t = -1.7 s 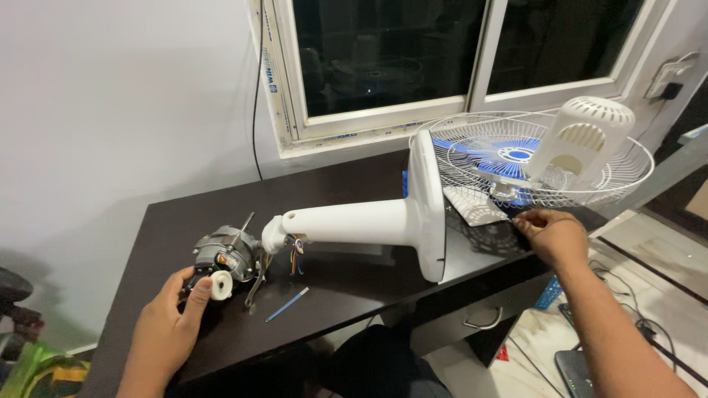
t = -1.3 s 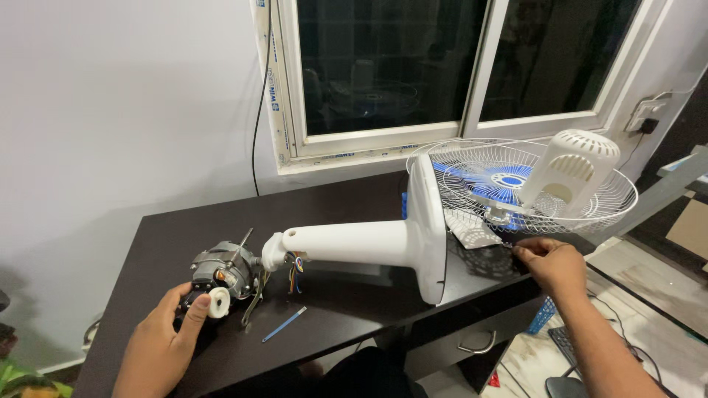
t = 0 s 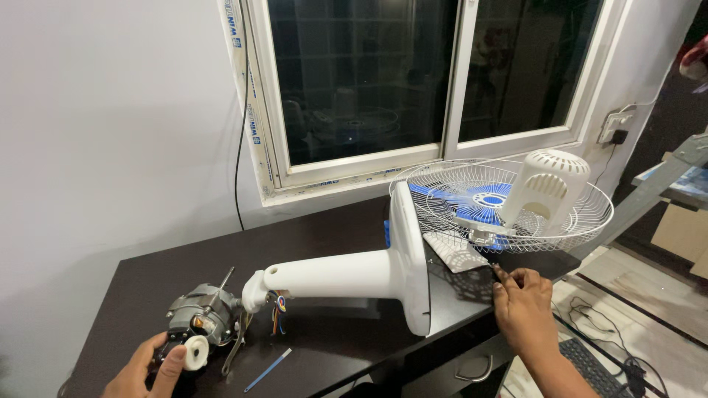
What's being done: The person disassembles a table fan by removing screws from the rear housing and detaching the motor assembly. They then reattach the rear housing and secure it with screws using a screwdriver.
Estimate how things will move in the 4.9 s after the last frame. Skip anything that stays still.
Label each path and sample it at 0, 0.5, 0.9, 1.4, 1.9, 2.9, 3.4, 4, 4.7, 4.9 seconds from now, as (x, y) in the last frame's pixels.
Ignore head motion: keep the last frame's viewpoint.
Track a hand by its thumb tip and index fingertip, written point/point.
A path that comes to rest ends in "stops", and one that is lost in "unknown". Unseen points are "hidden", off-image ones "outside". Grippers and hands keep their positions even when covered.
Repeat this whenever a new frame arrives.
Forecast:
round white plastic gear: (196, 353) (196, 353) (196, 353) (201, 336) (209, 336) (210, 336) (221, 331) (244, 299) (245, 309) (286, 314)
left hand: (175, 343)/(166, 339) (190, 339)/(174, 330) (190, 336)/(182, 324) (190, 336)/(186, 325) (184, 327)/(195, 322) (204, 331)/(200, 321) (197, 329)/(195, 321) (196, 329)/(191, 320) (193, 331)/(186, 321) (193, 332)/(183, 323)
right hand: (497, 287)/(498, 270) (496, 294)/(500, 275) (440, 356)/(449, 327) (194, 349)/(200, 311) (208, 358)/(216, 317) (216, 364)/(215, 321) (219, 351)/(219, 315) (248, 314)/(243, 289) (248, 322)/(243, 299) (289, 313)/(284, 299)

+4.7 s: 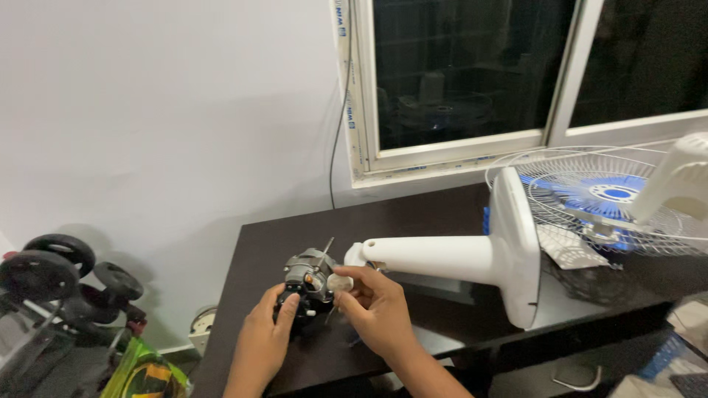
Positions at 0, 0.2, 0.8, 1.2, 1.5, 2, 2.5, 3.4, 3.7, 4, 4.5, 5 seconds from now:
white fan stand with base and motor: (445, 256) (445, 256) (445, 256) (445, 256) (445, 256) (445, 256) (429, 259) (384, 258) (388, 260) (388, 260) (388, 262) (393, 256)
round white plastic gear: (340, 283) (377, 293) (569, 317) (575, 275) (574, 274) (581, 272) stops
small blue screwdriver: (363, 335) (363, 335) (363, 335) (363, 335) (363, 335) (363, 335) (363, 335) (376, 347) (409, 313) (447, 274) (498, 221) (497, 234)
left hand: (293, 296)/(285, 286) (291, 297)/(282, 287) (282, 298)/(272, 292) (286, 299)/(273, 290) (288, 299)/(272, 290) (281, 297)/(263, 292) (296, 303)/(283, 312) (362, 374)/(366, 360) (357, 377)/(365, 366) (373, 368)/(363, 353) (292, 281)/(229, 262) (310, 267)/(282, 251)
right hand: (341, 295)/(336, 274) (379, 293)/(373, 278) (562, 331)/(577, 319) (579, 291)/(583, 278) (575, 290)/(582, 275) (562, 298)/(582, 266) (488, 332)/(505, 290) (425, 366)/(443, 327) (407, 375)/(406, 356) (402, 372)/(396, 361) (494, 224)/(483, 224) (498, 241)/(497, 246)

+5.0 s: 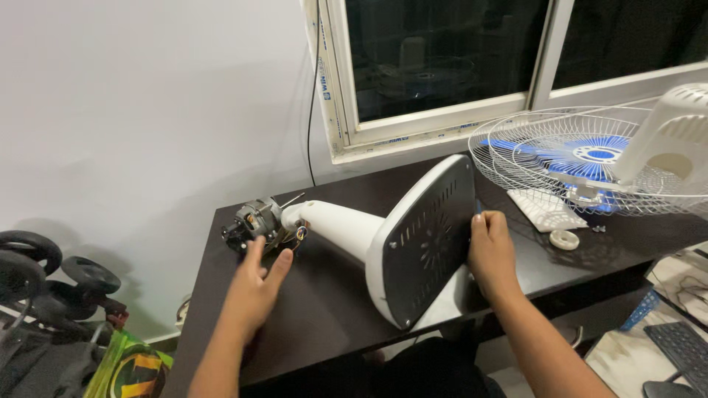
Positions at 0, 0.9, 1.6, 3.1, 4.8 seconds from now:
white fan stand with base and motor: (374, 238) (349, 244) (347, 240) (348, 242) (347, 249)
small blue screwdriver: (479, 209) (455, 294) (376, 343) (366, 351) hidden
left hand: (286, 254)/(258, 240) (351, 308)/(348, 292) (353, 306)/(348, 315) (353, 308)/(352, 308) (351, 315)/(360, 315)
right hand: (480, 216)/(479, 222) (449, 294)/(448, 298) (381, 342)/(378, 331) (373, 359)/(349, 372) unknown

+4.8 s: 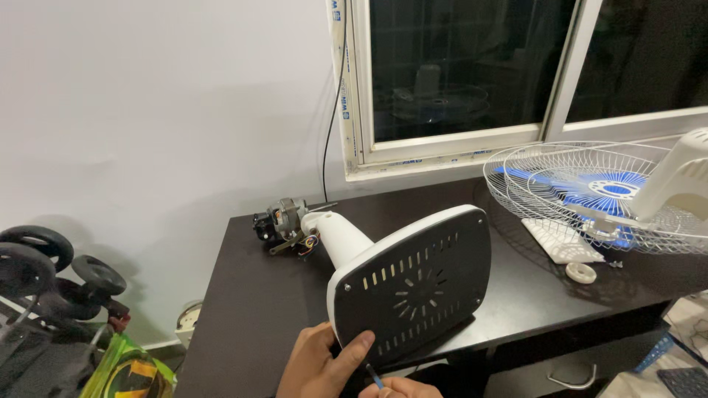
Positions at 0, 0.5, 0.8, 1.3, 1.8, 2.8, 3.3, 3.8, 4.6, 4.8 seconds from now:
white fan stand with base and motor: (365, 269) (363, 265) (364, 264) (365, 262) (364, 264) (364, 262) (371, 253) (367, 242) (375, 247) (371, 242)
small blue screwdriver: hidden (375, 377) (376, 370) (379, 366) (379, 370) (374, 366) (387, 345) (388, 330) (395, 328) (397, 327)
left hand: (367, 335)/(374, 335) (368, 331)/(369, 340) (371, 330)/(364, 342) (374, 331)/(361, 347) (376, 330)/(365, 344) (375, 329)/(364, 342) (360, 332)/(364, 317) (360, 337)/(364, 305) (362, 326)/(373, 310) (362, 325)/(372, 306)

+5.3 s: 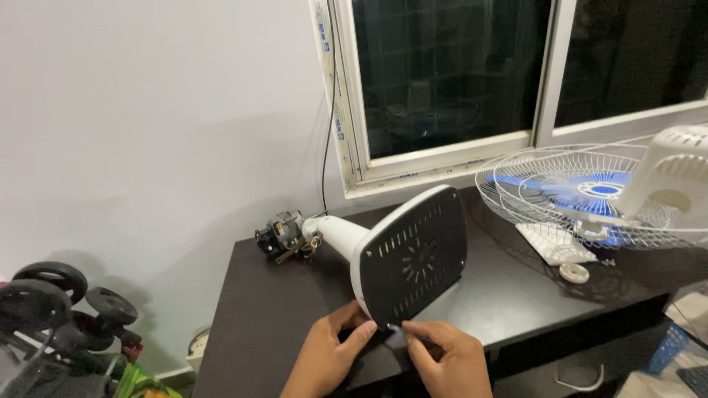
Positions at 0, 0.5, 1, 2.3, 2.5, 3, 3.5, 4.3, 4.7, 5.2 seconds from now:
left hand: (371, 329)/(371, 312) (371, 323)/(372, 303) (370, 321)/(371, 296) stops
right hand: (410, 339)/(406, 324) (403, 337)/(402, 328) (402, 340)/(400, 334) (398, 329)/(399, 329) (400, 325)/(400, 324) (397, 326)/(401, 326) (400, 331)/(399, 325) (388, 338)/(393, 341) (388, 334)/(395, 331) (395, 334)/(399, 327)

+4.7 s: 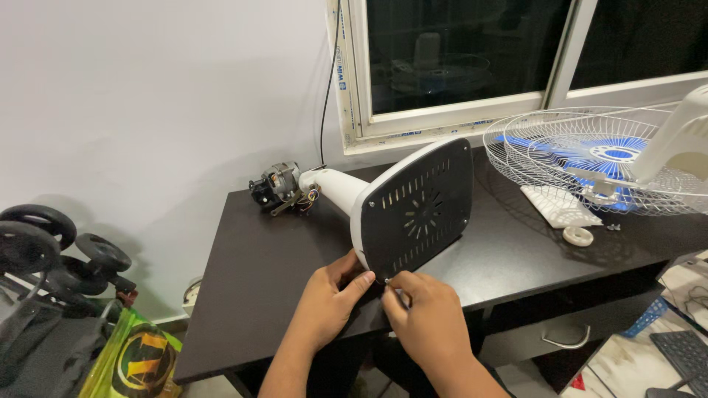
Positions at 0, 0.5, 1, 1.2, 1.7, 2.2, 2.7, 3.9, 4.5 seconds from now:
right hand: (390, 290)/(396, 288) (397, 291)/(401, 284) (402, 289)/(400, 285) (403, 288)/(402, 288) (399, 292)/(401, 290) (396, 298)/(400, 295) (400, 293)/(403, 289) (401, 295)/(402, 293) (399, 306)/(399, 294)

